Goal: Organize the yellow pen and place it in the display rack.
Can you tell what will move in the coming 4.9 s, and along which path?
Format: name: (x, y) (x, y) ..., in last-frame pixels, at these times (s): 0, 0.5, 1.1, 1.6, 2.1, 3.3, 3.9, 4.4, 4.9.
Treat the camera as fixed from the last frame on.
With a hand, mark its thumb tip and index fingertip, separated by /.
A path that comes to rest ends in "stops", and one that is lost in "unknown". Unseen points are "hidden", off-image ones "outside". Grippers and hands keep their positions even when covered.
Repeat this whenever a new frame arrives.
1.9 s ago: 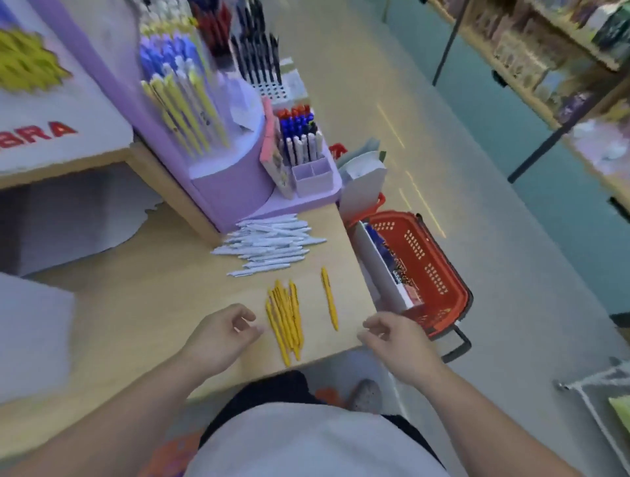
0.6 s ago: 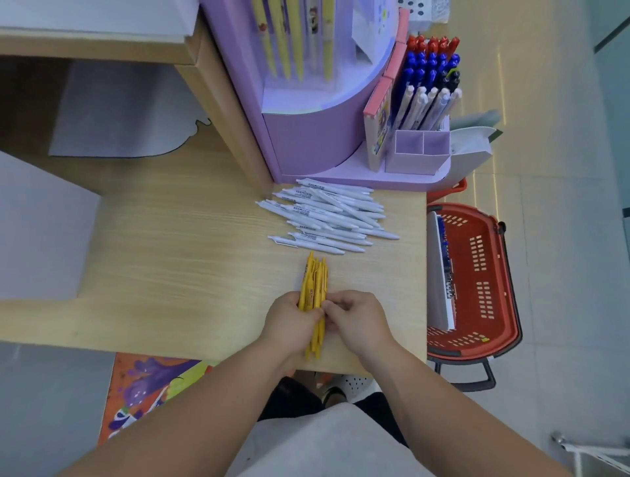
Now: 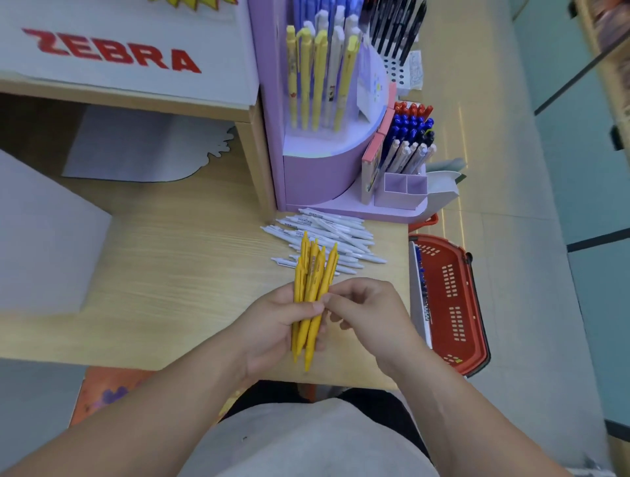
bunch of yellow pens: (310, 297) (263, 328) outside outside outside outside outside outside outside
yellow pen: (321, 305) (293, 328) outside outside outside outside outside outside outside
left hand: (328, 310)/(334, 299) (296, 339)/(299, 318) outside outside outside outside outside outside outside
right hand: (324, 297)/(323, 301) (284, 286)/(281, 295) outside outside outside outside outside outside outside

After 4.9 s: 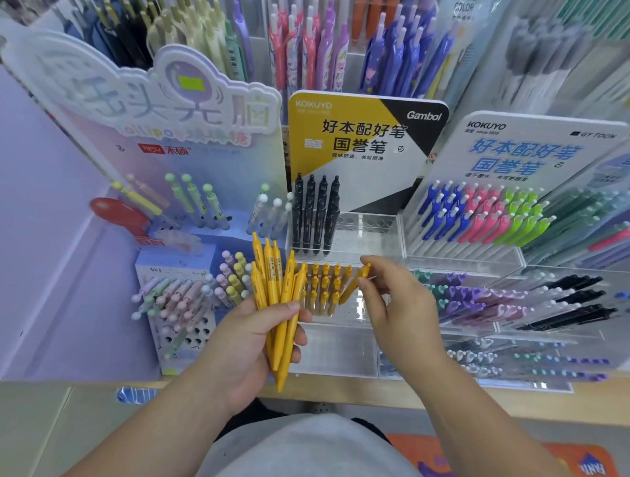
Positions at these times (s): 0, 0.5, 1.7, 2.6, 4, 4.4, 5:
bunch of yellow pens: (278, 308) (278, 308) (284, 310) (283, 315) (325, 318) (307, 307) (297, 306)
yellow pen: hidden hidden hidden hidden (354, 316) (404, 261) (358, 274)
left hand: (298, 306)/(304, 300) (302, 305)/(305, 300) (308, 314)/(311, 304) (310, 316)/(315, 307) (362, 345)/(358, 326) (322, 300)/(339, 305) (311, 301)/(327, 299)
right hand: (361, 279)/(363, 259) (360, 277)/(360, 257) (347, 291)/(349, 266) (385, 272)/(382, 254) (371, 294)/(365, 287) (429, 239)/(431, 234) (356, 271)/(361, 261)

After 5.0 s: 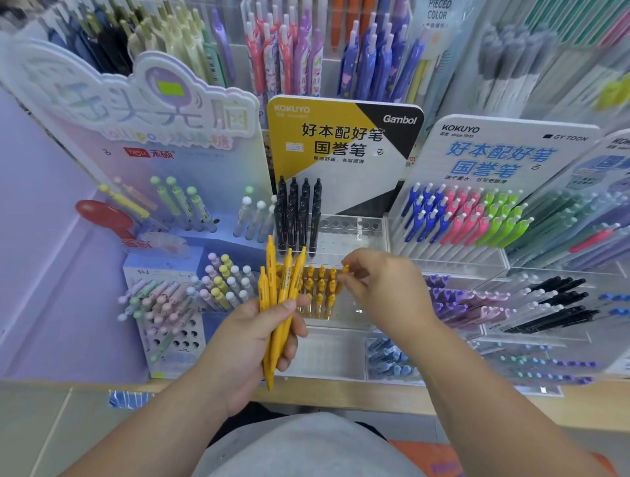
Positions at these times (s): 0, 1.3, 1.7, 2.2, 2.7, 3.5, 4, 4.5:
bunch of yellow pens: (279, 307) (284, 308) (281, 309) (281, 309) (299, 311) (276, 319) (282, 321) (293, 332)
yellow pen: hidden (379, 267) (348, 282) (341, 288) hidden hidden hidden hidden
yellow pen: hidden hidden hidden hidden (334, 305) (350, 295) (340, 303) hidden
left hand: (292, 302)/(309, 300) (301, 301)/(314, 302) (294, 299)/(310, 300) (294, 303)/(312, 301) (333, 325)/(334, 307) (288, 298)/(293, 303) (296, 306)/(306, 309) (331, 320)/(331, 317)
right hand: (340, 272)/(345, 263) (396, 246)/(397, 233) (353, 278)/(351, 258) (346, 297)/(340, 279) (348, 284)/(352, 281) (352, 292)/(360, 282) (339, 311)/(348, 297) (359, 284)/(364, 281)

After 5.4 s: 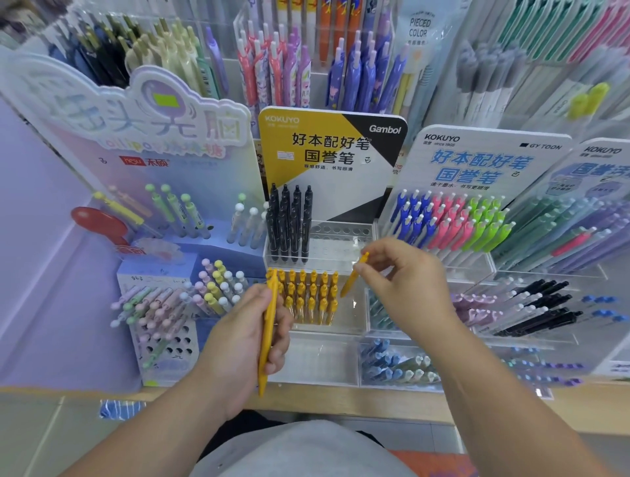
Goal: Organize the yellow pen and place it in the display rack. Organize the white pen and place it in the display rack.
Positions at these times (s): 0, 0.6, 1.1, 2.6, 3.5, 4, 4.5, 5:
bunch of yellow pens: (268, 332) (269, 328) (279, 330) (347, 289) (338, 298) (338, 298) hidden hidden
yellow pen: (353, 274) (345, 278) (342, 285) hidden hidden hidden hidden hidden
left hand: (271, 290)/(282, 308) (273, 289)/(285, 303) (286, 300)/(299, 309) (279, 294)/(280, 275) (279, 307)/(281, 275) (254, 434)/(262, 428) outside outside
right hand: (356, 265)/(361, 254) (346, 276)/(352, 265) (349, 277)/(352, 261) (352, 290)/(350, 275) (358, 305)/(362, 287) outside outside outside

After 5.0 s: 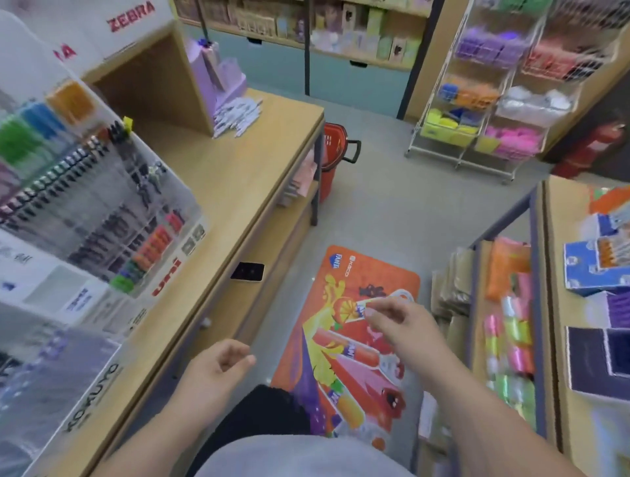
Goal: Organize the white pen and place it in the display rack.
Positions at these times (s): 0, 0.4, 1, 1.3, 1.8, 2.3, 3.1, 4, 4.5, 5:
bunch of white pens: (236, 115) (236, 115) (236, 115) (236, 115) (237, 118) (236, 123) (248, 128) (248, 127) (248, 134) (238, 140)
left hand: (252, 359)/(251, 362) (305, 186)/(305, 189) (296, 97)/(297, 102) (284, 101)/(286, 103) (244, 114)/(251, 115) (222, 109)/(234, 116) (239, 113)/(238, 118) (238, 110)/(234, 115) (233, 117)/(234, 123) (225, 118)/(222, 118)
right hand: (366, 313)/(366, 313) (391, 216)/(392, 216) (357, 98)/(357, 98) (304, 61)/(307, 62) (232, 91)/(228, 95) (233, 101)/(227, 101) (246, 110)/(247, 109) (242, 105)/(241, 107) (242, 109)/(243, 112) (245, 110)/(245, 114)

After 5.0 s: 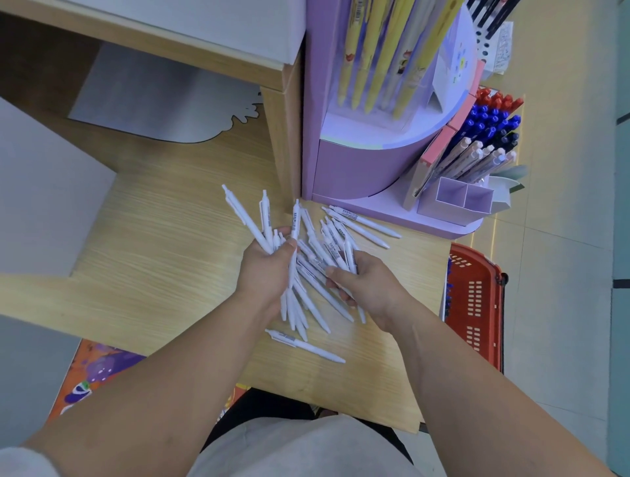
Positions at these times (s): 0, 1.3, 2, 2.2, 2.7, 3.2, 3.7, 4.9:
bunch of white pens: (279, 264) (194, 228) (286, 274) (288, 273) (296, 271) (302, 286) (278, 301) outside
small bunch of white pens: (343, 264) (299, 252) (320, 249) (313, 243) (318, 264) (331, 276) (352, 285) outside
left hand: (291, 237)/(294, 230) (203, 212)/(200, 207) (296, 254)/(297, 238) (308, 257)/(313, 246) (309, 253)/(314, 242) (320, 269)/(323, 258) (292, 279)/(292, 277) outside
right hand: (327, 270)/(330, 269) (270, 281)/(288, 271) (308, 258)/(303, 271) (304, 246)/(303, 254) (318, 255)/(308, 251) (324, 274)/(319, 271) (352, 292)/(347, 302) outside

